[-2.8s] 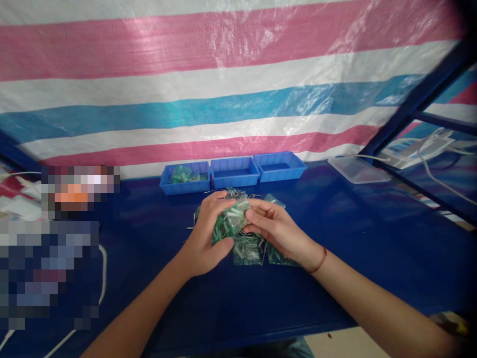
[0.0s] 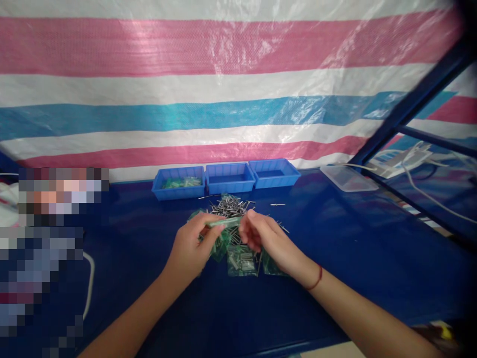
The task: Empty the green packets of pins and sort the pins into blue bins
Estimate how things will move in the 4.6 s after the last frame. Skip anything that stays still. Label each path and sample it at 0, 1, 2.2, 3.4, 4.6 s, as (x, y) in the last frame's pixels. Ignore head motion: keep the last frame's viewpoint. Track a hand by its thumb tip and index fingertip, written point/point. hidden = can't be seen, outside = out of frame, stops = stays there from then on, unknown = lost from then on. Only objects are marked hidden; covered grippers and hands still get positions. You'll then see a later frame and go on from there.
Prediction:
green packet of pins: (224, 222) (210, 212) (189, 181) hidden hidden
green packet of pins: (242, 262) (242, 262) (242, 262) (231, 239) (225, 233)
left hand: (223, 228)/(227, 226) (208, 208)/(201, 205) (236, 253)/(229, 245) (246, 252)/(234, 247) (228, 218)/(231, 238)
right hand: (243, 213)/(241, 235) (277, 198)/(275, 194) (258, 210)/(253, 210) (246, 220)/(249, 235) (245, 246)/(235, 248)

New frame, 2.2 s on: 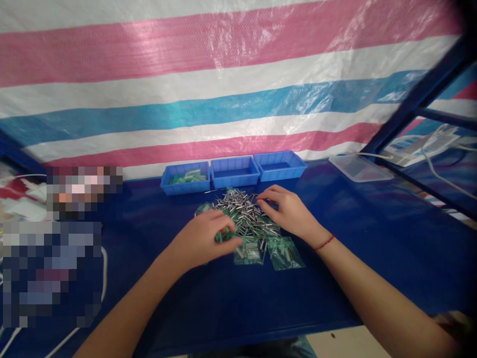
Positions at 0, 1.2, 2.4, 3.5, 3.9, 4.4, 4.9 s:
green packet of pins: (248, 251) (235, 230) (228, 224) (187, 178) hidden hidden hidden
green packet of pins: (224, 233) hidden hidden (219, 234) (221, 227) (228, 213) (228, 219)
left hand: (239, 243)/(233, 236) (249, 242)/(238, 238) (230, 210)/(235, 229) (211, 223)/(221, 219) (218, 225)/(223, 218) (233, 221)/(234, 221) (236, 222)/(240, 223)
right hand: (262, 202)/(256, 203) (249, 212)/(253, 226) (248, 236)/(238, 237) (228, 248)/(220, 236) (232, 231)/(227, 231) (236, 224)/(235, 208) (247, 225)/(234, 224)

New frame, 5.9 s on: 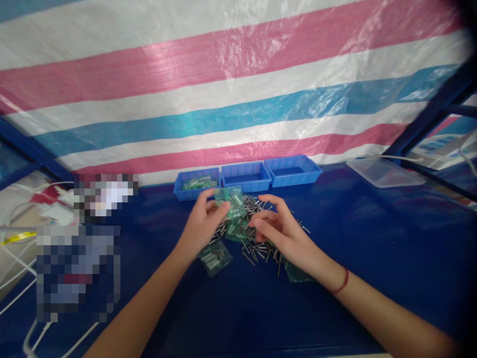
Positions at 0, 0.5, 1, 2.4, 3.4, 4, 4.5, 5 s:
green packet of pins: (232, 202) (209, 179) (199, 183) hidden hidden hidden hidden hidden
green packet of pins: (215, 259) (215, 259) (216, 258) (241, 235) (193, 176) (201, 181) hidden hidden
green packet of pins: (213, 216) (213, 216) (213, 216) (213, 216) (213, 216) (219, 216) (215, 211) (249, 229)
left hand: (229, 203)/(222, 195) (211, 177)/(208, 175) (219, 206)/(225, 205) (240, 234)/(253, 233) (199, 180)/(196, 177) (225, 211)/(228, 210) (210, 206)/(209, 206) (249, 237)/(264, 233)
right hand: (256, 223)/(258, 201) (254, 225)/(253, 212) (223, 256)/(225, 258) (251, 217)/(243, 218) (260, 217)/(252, 202) (267, 211)/(261, 213) (264, 215)/(259, 218) (255, 213)/(250, 222)

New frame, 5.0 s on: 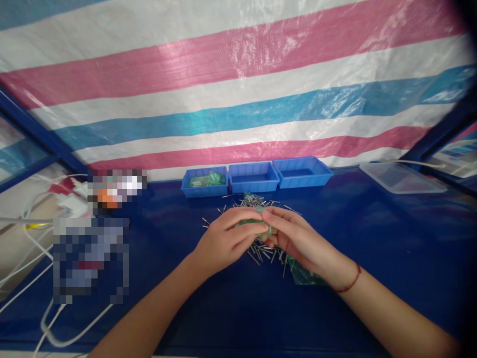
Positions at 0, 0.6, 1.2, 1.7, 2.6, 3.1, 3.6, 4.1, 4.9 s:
green packet of pins: (257, 228) (243, 213) (251, 218) (229, 194) (207, 180) (205, 180) hidden hidden hidden
green packet of pins: (243, 228) (243, 228) (243, 228) (243, 228) (243, 228) (243, 230) (243, 224) (241, 220) (231, 214)
left hand: (257, 236)/(272, 233) (254, 215)/(258, 217) (245, 219)/(255, 206) (226, 198)/(216, 187) (209, 179)/(210, 177) (245, 240)/(245, 222) (242, 237)/(244, 235) (235, 221)/(236, 220) (221, 205)/(223, 206)
right hand: (263, 212)/(257, 221) (255, 238)/(249, 226) (263, 213)/(263, 209) (265, 212)/(268, 201) (263, 214)/(265, 205) (260, 218)/(260, 211) (257, 221)/(255, 217) (231, 296)/(226, 279) (231, 248)/(240, 241)

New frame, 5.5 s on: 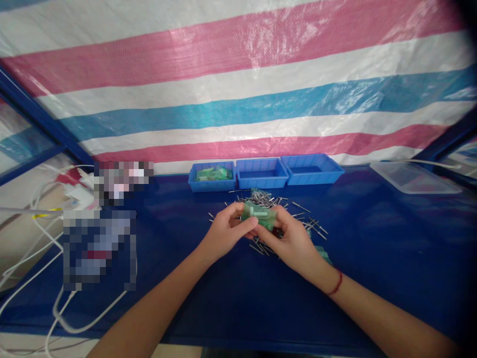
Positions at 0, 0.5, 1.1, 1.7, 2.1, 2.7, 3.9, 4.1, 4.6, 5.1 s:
green packet of pins: (259, 216) (266, 225) (263, 220) (266, 220) (271, 215) (250, 208) (245, 203) (197, 160) (215, 170) (221, 172)
left hand: (262, 220)/(256, 215) (259, 231)/(264, 236) (253, 206)/(262, 227) (255, 223)/(267, 221) (245, 205)/(254, 227) (249, 210)/(250, 214) (240, 197)/(239, 203) (193, 162)/(190, 161) (209, 166)/(209, 167) (217, 173)/(215, 171)
right hand: (255, 228)/(260, 221) (269, 216)/(266, 208) (274, 233)/(258, 232) (272, 214)/(267, 208) (273, 221)/(271, 214) (281, 212)/(273, 206) (272, 235)/(255, 227) (276, 229)/(262, 221) (277, 224)/(265, 216) (276, 222)/(264, 217)

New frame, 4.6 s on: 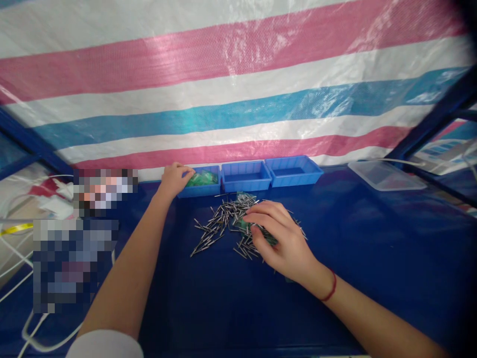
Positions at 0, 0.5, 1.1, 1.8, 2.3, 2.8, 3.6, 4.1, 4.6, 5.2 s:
green packet of pins: (292, 277) (292, 277) (292, 277) (299, 271) (298, 273) (301, 272) (251, 220) (231, 211) (229, 211) (214, 201)
metal pin: hidden hidden hidden hidden hidden hidden (294, 286) (294, 286) (300, 298) hidden
left hand: (194, 172)/(195, 173) (202, 179)/(200, 176) (242, 240)/(244, 233) (302, 287)/(306, 270) (302, 286)/(301, 274) (297, 277)/(304, 280) (248, 215)/(257, 215) (237, 212)/(236, 214) (235, 210)/(234, 213) (218, 202)/(218, 204)
right hand: (256, 230)/(243, 223) (255, 228)/(243, 224) (249, 254)/(240, 231) (263, 215)/(259, 213) (262, 214)/(258, 213) (265, 211)/(261, 211) (253, 221)/(257, 227) (257, 219)/(253, 220) (300, 325)/(282, 301) (290, 264)/(272, 251)

